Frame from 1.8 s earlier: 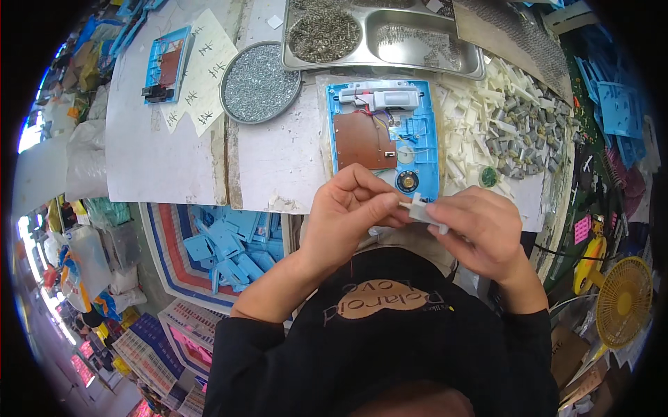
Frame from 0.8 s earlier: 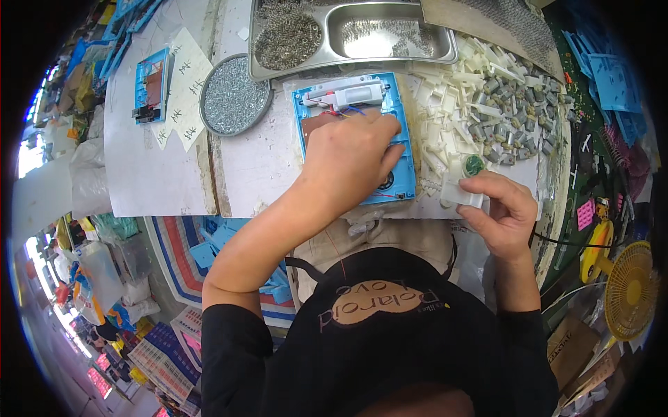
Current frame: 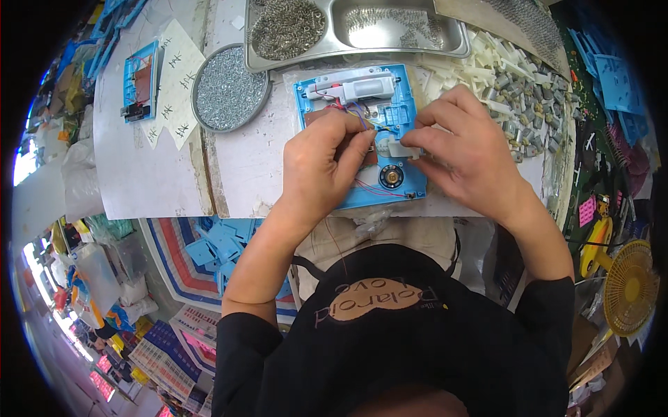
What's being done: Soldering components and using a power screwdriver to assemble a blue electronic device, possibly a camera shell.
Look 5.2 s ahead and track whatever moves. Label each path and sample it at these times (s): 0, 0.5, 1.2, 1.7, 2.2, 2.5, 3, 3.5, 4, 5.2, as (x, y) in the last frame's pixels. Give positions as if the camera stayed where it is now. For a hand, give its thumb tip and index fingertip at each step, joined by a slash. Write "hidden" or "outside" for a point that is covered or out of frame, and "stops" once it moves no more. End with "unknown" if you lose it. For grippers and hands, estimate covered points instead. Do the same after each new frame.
small silver motor: hidden hidden (559, 104) (512, 173) (532, 194) (558, 171) (495, 162) (475, 181) (424, 193) (427, 201)
left hand: (369, 135)/(363, 137) (370, 137)/(363, 136) (369, 149)/(366, 140) (515, 181)/(486, 179) (532, 53)/(522, 43) (567, 66)/(561, 56) (393, 212)/(399, 204) (411, 211)/(406, 181) (406, 214)/(397, 180) (404, 224)/(391, 201)
right hand: (424, 159)/(417, 141) (414, 158)/(409, 143) (547, 102)/(553, 95) (512, 191)/(523, 182) (533, 207)/(536, 190) (544, 184)/(554, 155) (493, 176)/(490, 153) (468, 192)/(472, 154) (423, 214)/(420, 171) (429, 226)/(423, 172)

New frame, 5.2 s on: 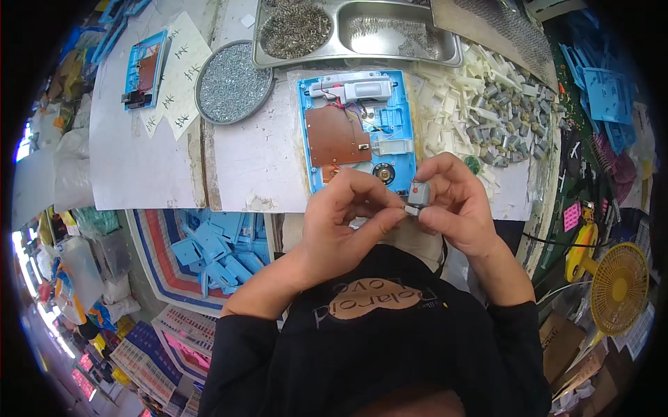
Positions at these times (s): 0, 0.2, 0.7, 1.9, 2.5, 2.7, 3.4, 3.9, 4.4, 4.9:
small silver motor: (419, 194) (418, 205) (402, 207) (411, 124) (396, 121) stops
black soldering iron: hidden hidden hidden hidden hidden hidden hidden (608, 258) (492, 177) (477, 179)
left hand: (397, 217)/(385, 195) (393, 212)/(387, 200) (389, 212)/(386, 203) (360, 172)/(367, 162) (334, 119)/(324, 97) (342, 136)/(340, 122) (381, 126)/(385, 117) (383, 128)/(387, 119) (379, 129)/(386, 122) (384, 127)/(388, 121)
right hand: (420, 219)/(415, 169) (406, 219)/(414, 164) (413, 226)/(408, 205) (421, 135)/(422, 108) (406, 130)/(407, 111) (408, 128)/(407, 111) (600, 196)/(596, 190) (612, 240)/(613, 229) (477, 188)/(494, 163) (459, 189)/(472, 169)

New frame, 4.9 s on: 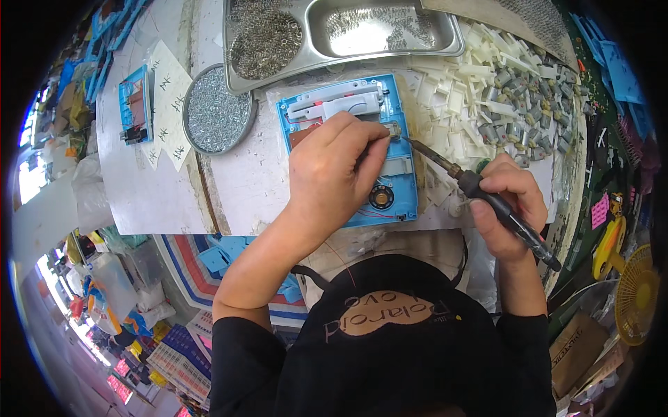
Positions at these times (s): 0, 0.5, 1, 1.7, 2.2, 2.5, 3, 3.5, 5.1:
black soldering iron: (487, 198) (479, 194) (495, 192) (484, 189) (477, 186) (468, 191) (483, 196) (491, 193) (391, 108)
left hand: (379, 139)/(382, 132) (377, 139)/(379, 134) (380, 143)/(381, 135) (381, 139)/(381, 135) (385, 138)/(377, 144) (387, 139)/(377, 144) (387, 140)/(379, 144) (383, 138)/(383, 134) (346, 137)/(340, 137)
right hand: (469, 206)/(484, 183) (463, 202)/(476, 178) (480, 201)/(493, 176) (466, 193)/(481, 172) (458, 190)/(473, 169) (450, 191)/(466, 175) (463, 195)/(483, 180) (470, 193)/(490, 178) (371, 133)/(370, 88)

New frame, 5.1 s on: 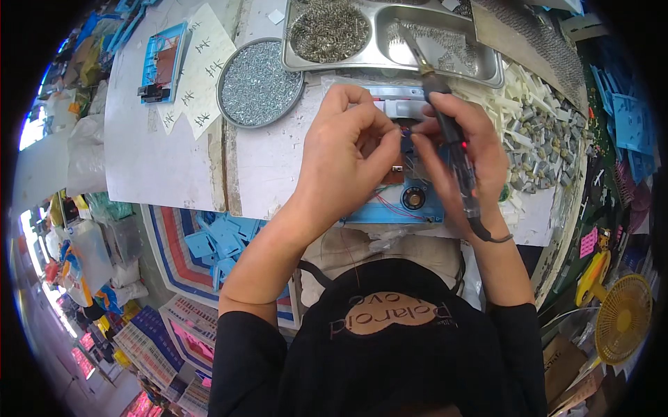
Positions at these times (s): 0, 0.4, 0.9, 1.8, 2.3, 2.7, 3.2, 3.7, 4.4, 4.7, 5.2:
black soldering iron: (446, 120) (488, 189) (470, 190) (461, 189) (465, 193) (478, 190) (474, 182) (470, 177) (470, 174) (477, 186) (497, 191)
left hand: (395, 136)/(389, 136) (393, 129)/(385, 133) (387, 127)/(379, 131) stops
right hand: (419, 138)/(436, 98) (468, 194)/(490, 177) (454, 193)/(462, 184) (448, 201)/(447, 186) (452, 207)/(454, 192) (464, 192)/(469, 184) (460, 183)/(464, 172) (457, 181)/(459, 170) (455, 179)/(459, 167) (463, 190)/(469, 178) (480, 198)/(509, 175)

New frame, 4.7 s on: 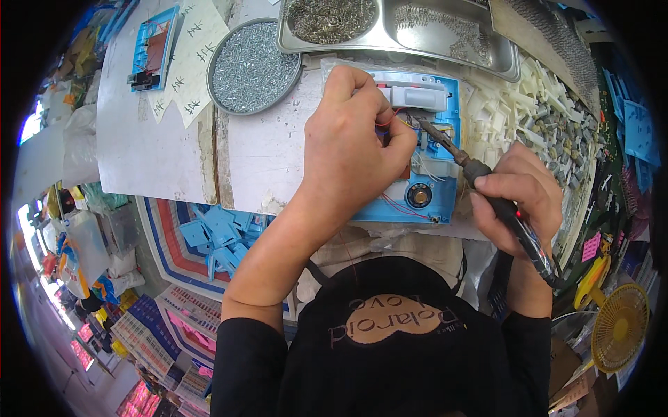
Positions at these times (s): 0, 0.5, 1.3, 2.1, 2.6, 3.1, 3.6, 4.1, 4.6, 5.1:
black soldering iron: (491, 188) (510, 195) (530, 191) (506, 217) (498, 214) (504, 212) (517, 217) (522, 216) (499, 218) (516, 218)
left hand: (393, 120)/(383, 120) (393, 121)/(383, 119) (416, 169)/(429, 159) (400, 182)/(411, 172) stops
right hand: (474, 190)/(483, 179) (492, 200)/(526, 179) (514, 200)/(549, 184) (505, 231)/(516, 212) (492, 227)/(501, 206) (500, 225)/(510, 204) (514, 229)/(524, 209) (517, 229)/(529, 208) (494, 229)/(503, 211) (510, 229)/(522, 209)

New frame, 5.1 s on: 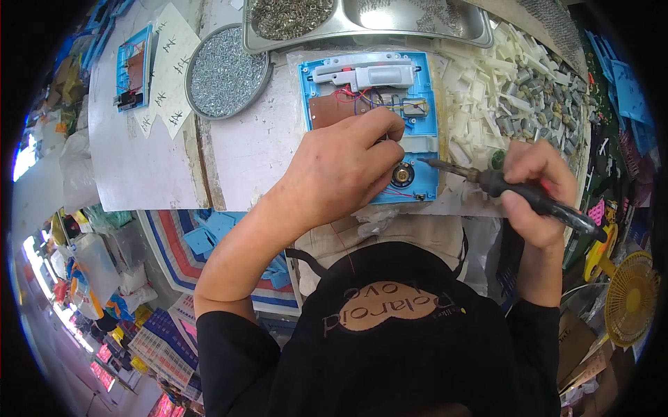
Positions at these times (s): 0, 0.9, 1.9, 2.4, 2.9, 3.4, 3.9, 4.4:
black soldering iron: (509, 189) (628, 194) (612, 184) (612, 184) hidden hidden hidden hidden
blue device shell with black module: hidden hidden outside outside (584, 403) (507, 286) (157, 162) (143, 150)
left hand: (383, 166)/(394, 156) (353, 152)/(371, 143) (353, 123)/(356, 92) (341, 85)/(346, 58) (411, 236)/(447, 207) (351, 207)/(388, 143) (154, 195)/(158, 190) (201, 173)/(179, 160)
right hand: (502, 199)/(512, 177) (629, 175)/(629, 175) outside/(523, 414) outside (567, 402)/(572, 398) (591, 327)/(595, 248) (554, 157)/(536, 127) (502, 152)/(496, 134)

